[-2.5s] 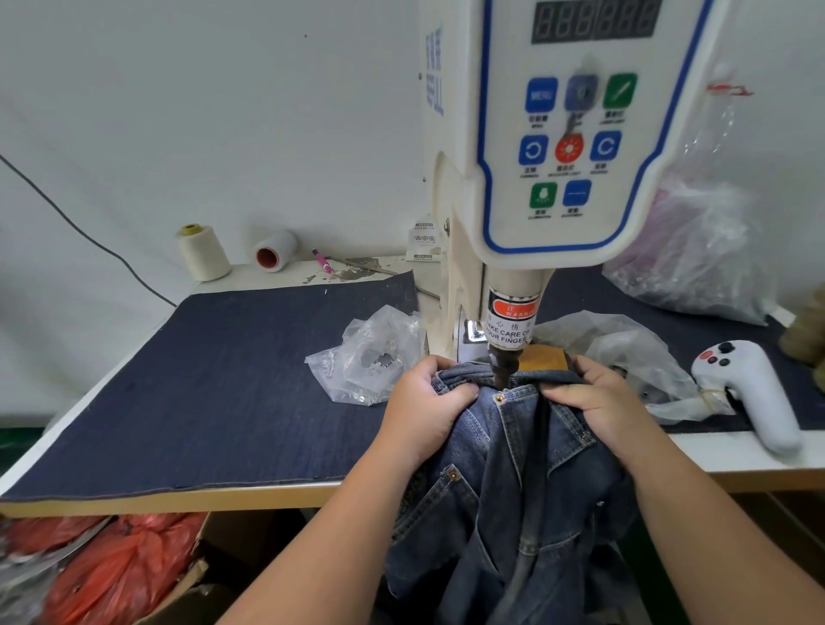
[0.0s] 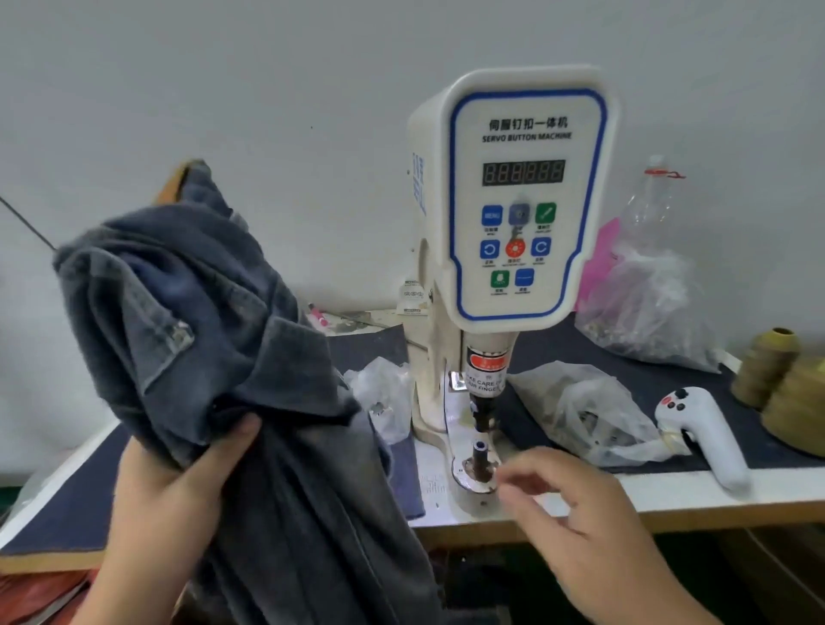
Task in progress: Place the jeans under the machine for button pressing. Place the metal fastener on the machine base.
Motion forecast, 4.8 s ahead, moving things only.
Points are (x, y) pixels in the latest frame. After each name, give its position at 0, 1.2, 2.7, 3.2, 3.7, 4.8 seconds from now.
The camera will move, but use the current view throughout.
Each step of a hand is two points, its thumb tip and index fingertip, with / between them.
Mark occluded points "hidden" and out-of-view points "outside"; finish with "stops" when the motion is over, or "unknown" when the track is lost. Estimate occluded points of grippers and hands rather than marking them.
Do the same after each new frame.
blue denim jeans: (245, 399) (261, 439) stops
left hand: (253, 415)/(232, 377) (372, 413)/(382, 410) (476, 436)/(468, 448) (478, 439)/(472, 443) (415, 415)/(420, 418) (387, 419)/(390, 424)
right hand: (486, 488)/(481, 480) (602, 423)/(594, 426) (603, 430)/(582, 430) (601, 428)/(587, 428) (604, 427)/(602, 431) (487, 444)/(487, 433)

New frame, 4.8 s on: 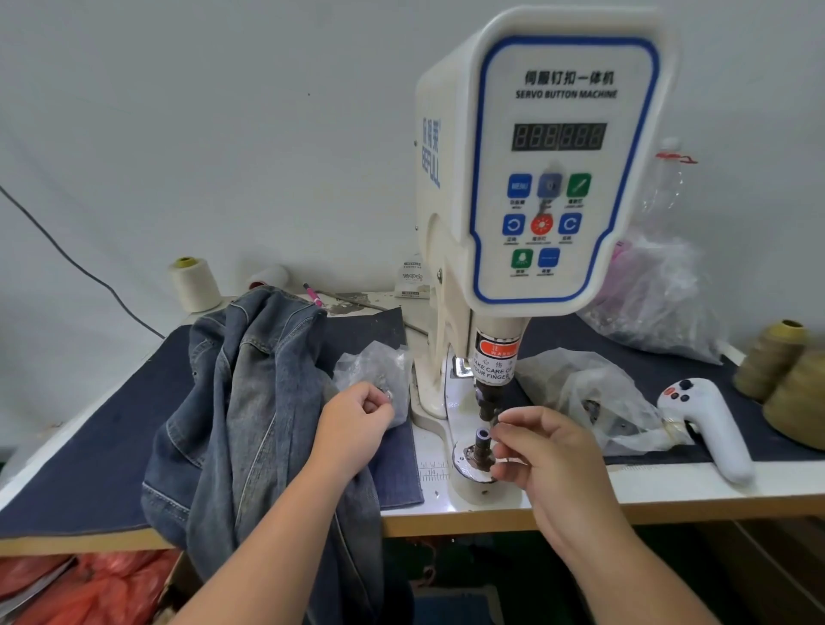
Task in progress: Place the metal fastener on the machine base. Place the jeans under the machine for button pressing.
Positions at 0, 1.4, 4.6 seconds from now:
blue denim jeans: (251, 425) (251, 425) (596, 598)
left hand: (385, 404)/(389, 409) (378, 357)/(383, 358) (595, 611)/outside
right hand: (490, 432)/(491, 421) (501, 447)/(501, 404) (657, 610)/(616, 508)

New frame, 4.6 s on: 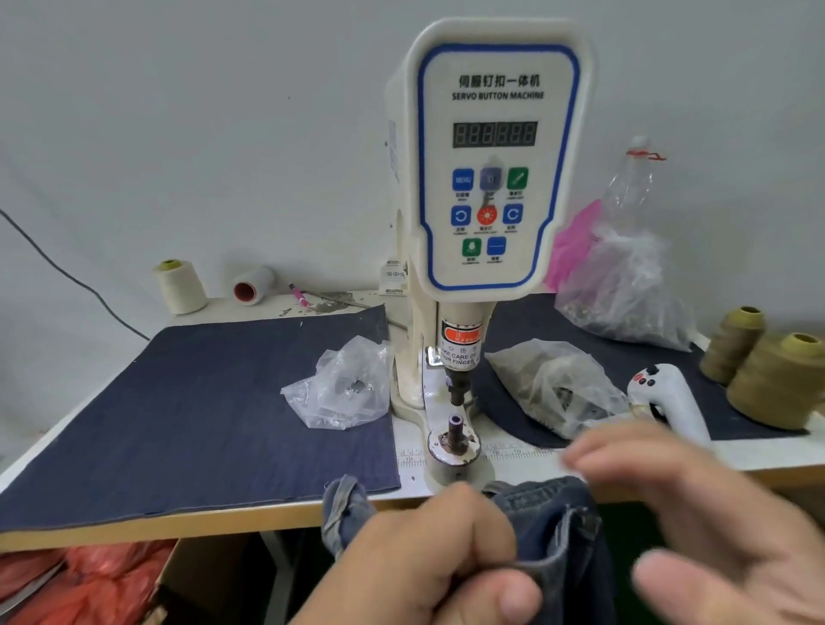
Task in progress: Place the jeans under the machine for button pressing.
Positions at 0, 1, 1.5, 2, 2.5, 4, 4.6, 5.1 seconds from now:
blue denim jeans: (528, 548) (458, 508) (460, 514) (463, 514) (460, 517) (462, 514) stops
left hand: (522, 555)/(497, 591) (432, 420)/(437, 427) (438, 430)/(443, 432) (442, 429)/(444, 432) (441, 430)/(445, 433) (433, 432)/(443, 435) (412, 436)/(419, 419) (408, 429)/(415, 417)
right hand: (576, 552)/(547, 468) (472, 412)/(485, 437) (478, 422)/(484, 442) (480, 421)/(482, 443) (481, 420)/(476, 440) (478, 423)/(482, 440) stops

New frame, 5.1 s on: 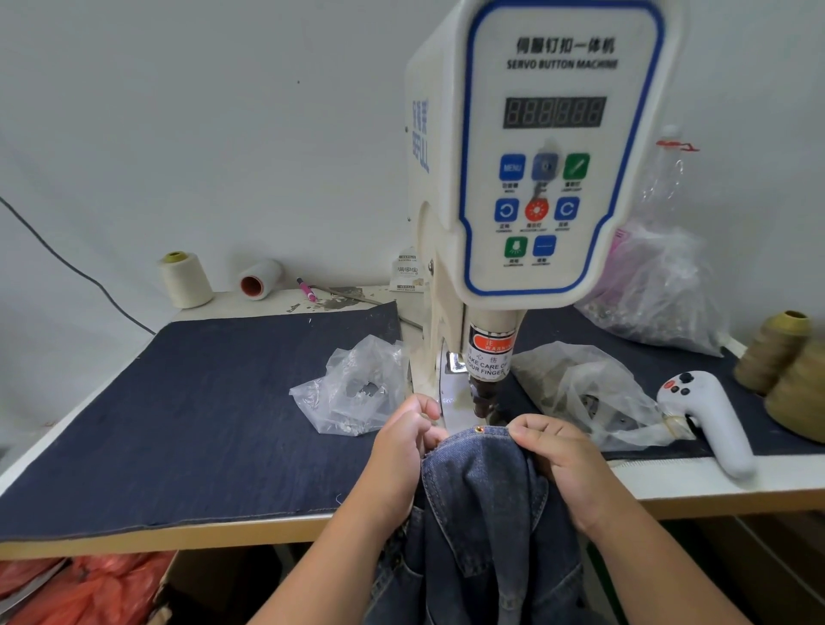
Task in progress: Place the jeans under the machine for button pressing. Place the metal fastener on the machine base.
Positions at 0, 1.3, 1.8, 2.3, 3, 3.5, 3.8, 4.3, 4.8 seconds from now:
blue denim jeans: (483, 528) hidden hidden (229, 348) (259, 418) stops

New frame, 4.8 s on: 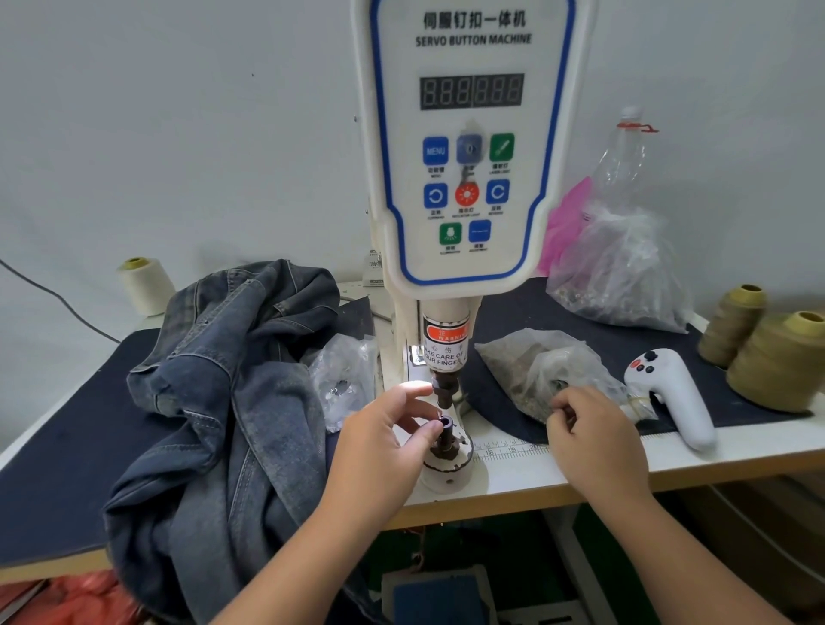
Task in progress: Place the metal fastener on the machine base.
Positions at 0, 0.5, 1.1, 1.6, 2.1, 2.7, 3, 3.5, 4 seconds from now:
left hand: (439, 422)/(442, 390) (437, 419)/(446, 391) (358, 392)/(365, 384) (351, 402)/(354, 395) stops
right hand: (563, 413)/(553, 417) (563, 413)/(554, 416) (586, 390)/(571, 397) (576, 397)/(548, 397) (580, 399)/(561, 391) (571, 369)/(572, 386) (501, 401)/(500, 408) (447, 408)/(444, 414) (445, 412)/(441, 416)

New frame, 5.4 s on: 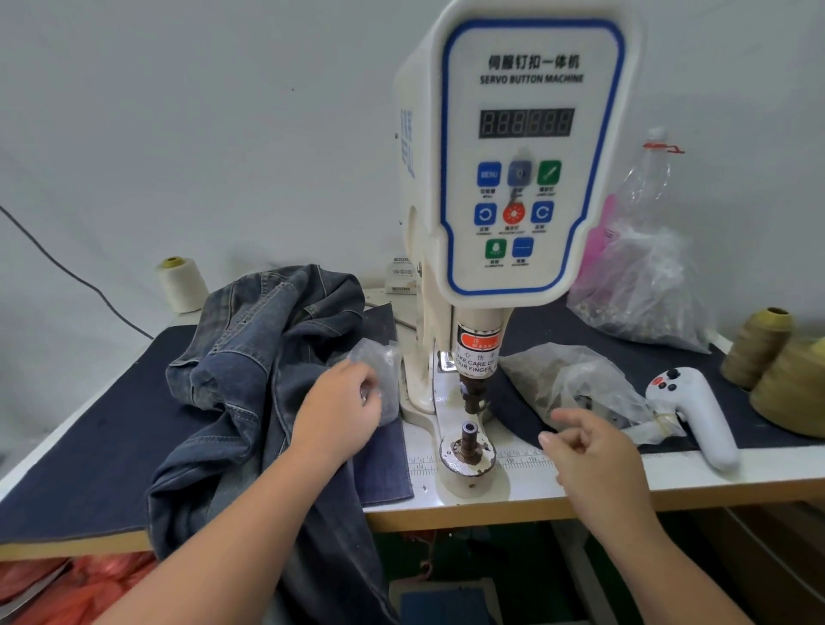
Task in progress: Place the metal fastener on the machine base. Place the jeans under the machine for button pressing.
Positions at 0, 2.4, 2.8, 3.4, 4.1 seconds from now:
blue denim jeans: (258, 419) (610, 537) (588, 530) (476, 545) (497, 562)
left hand: (371, 387)/(374, 380) (540, 618)/(514, 599) (616, 579)/(578, 541) outside/(438, 587) (469, 520)/(440, 448)
right hand: (542, 437)/(546, 409) (701, 490)/(683, 456) unknown

